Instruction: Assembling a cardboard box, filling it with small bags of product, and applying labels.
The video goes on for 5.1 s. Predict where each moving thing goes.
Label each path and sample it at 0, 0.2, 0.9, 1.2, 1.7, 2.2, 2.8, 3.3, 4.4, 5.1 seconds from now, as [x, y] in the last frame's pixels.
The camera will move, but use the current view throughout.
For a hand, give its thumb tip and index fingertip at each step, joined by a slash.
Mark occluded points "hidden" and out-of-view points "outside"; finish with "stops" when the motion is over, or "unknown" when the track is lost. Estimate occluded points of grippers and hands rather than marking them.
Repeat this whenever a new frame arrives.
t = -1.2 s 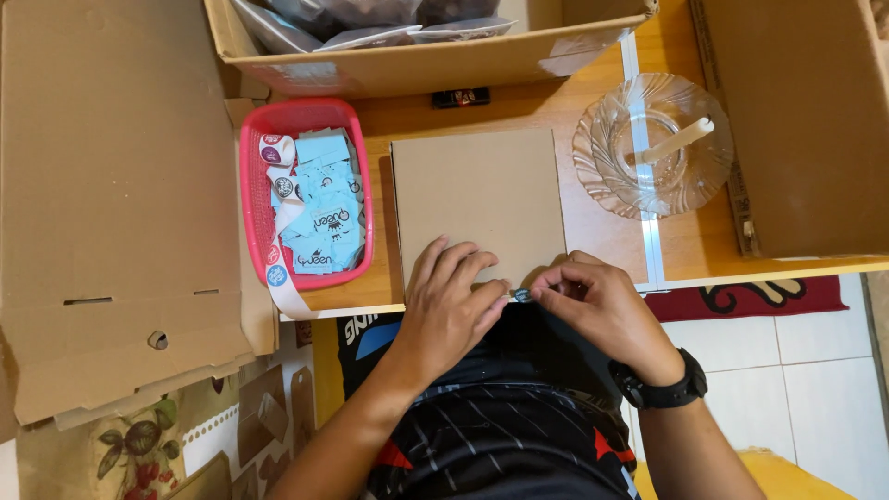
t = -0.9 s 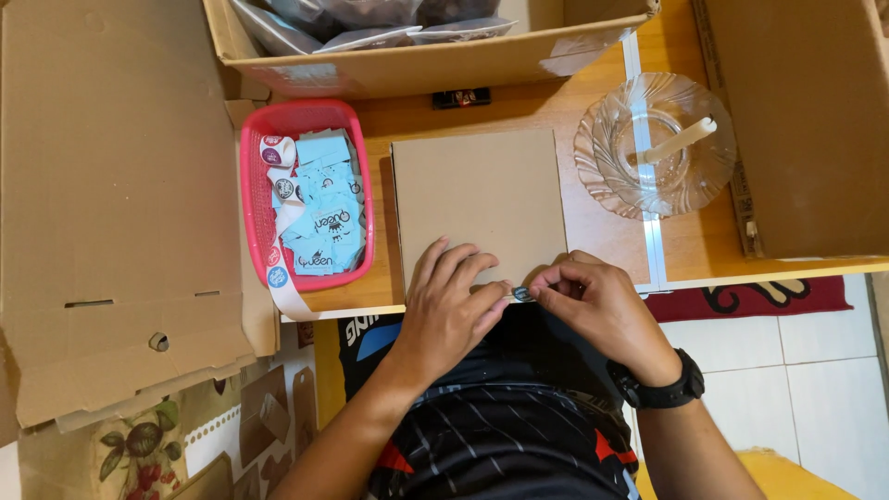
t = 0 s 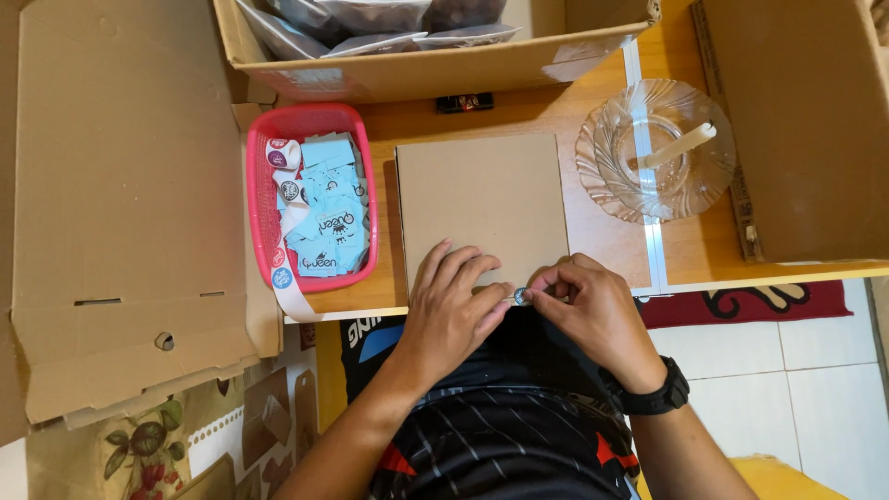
closed brown cardboard box: [482, 218] [482, 218] [482, 218] [482, 218] [482, 218] [482, 218] [481, 224] [472, 227] [254, 298] [254, 298]
flat die-cut cardboard box blank: [132, 208] [132, 208] [132, 208] [132, 208] [132, 208] [132, 208] [132, 208] [132, 208] [132, 208] [105, 204]
left hand: [510, 300]/[508, 291] [510, 300]/[508, 290] [510, 300]/[509, 289] [511, 300]/[509, 291] [511, 300]/[509, 290] [525, 304]/[520, 301] [440, 281]/[399, 226] [426, 286]/[405, 230] outside outside
right hand: [528, 296]/[534, 292] [526, 295]/[536, 288] [529, 312]/[521, 286] [514, 302]/[523, 285] [515, 295]/[522, 287] [531, 298]/[529, 294] [553, 270]/[585, 211] [535, 278]/[568, 218] outside/[42, 193] outside

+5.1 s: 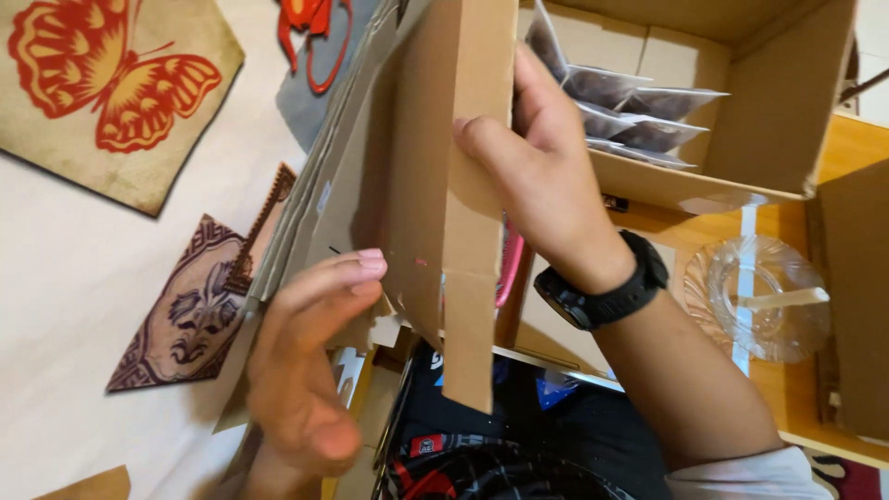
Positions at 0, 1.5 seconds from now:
flat die-cut cardboard box blank: [444, 181] [629, 341]
left hand: [357, 430]/[370, 287] [597, 339]/[556, 249]
right hand: [466, 122]/[453, 61] [621, 340]/[617, 283]

